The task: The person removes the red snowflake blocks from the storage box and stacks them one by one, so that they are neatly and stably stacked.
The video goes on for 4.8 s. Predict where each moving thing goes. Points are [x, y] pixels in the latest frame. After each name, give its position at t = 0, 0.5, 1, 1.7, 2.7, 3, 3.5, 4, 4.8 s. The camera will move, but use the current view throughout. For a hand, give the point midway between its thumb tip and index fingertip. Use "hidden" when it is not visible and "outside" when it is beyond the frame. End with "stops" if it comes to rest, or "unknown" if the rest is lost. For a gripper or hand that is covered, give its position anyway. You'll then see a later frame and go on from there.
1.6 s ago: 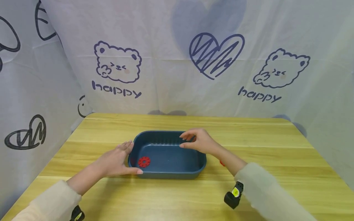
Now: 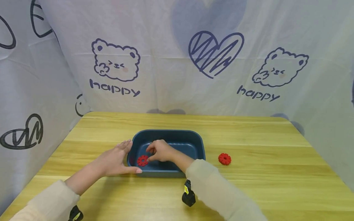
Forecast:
red snowflake block: [143, 161] [143, 161] [144, 161] [149, 160] [167, 159] [171, 158] [180, 155] [189, 152] [205, 150]
right hand: [147, 154] [147, 156] [147, 157] [151, 156] [168, 156] [172, 155] [180, 152] [189, 150] [205, 147]

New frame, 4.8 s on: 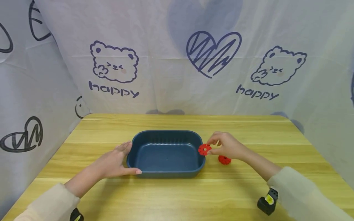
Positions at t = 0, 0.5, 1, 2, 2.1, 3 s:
red snowflake block: [205, 149] [219, 153] [225, 158] stops
right hand: [204, 147] [217, 150] [223, 155] stops

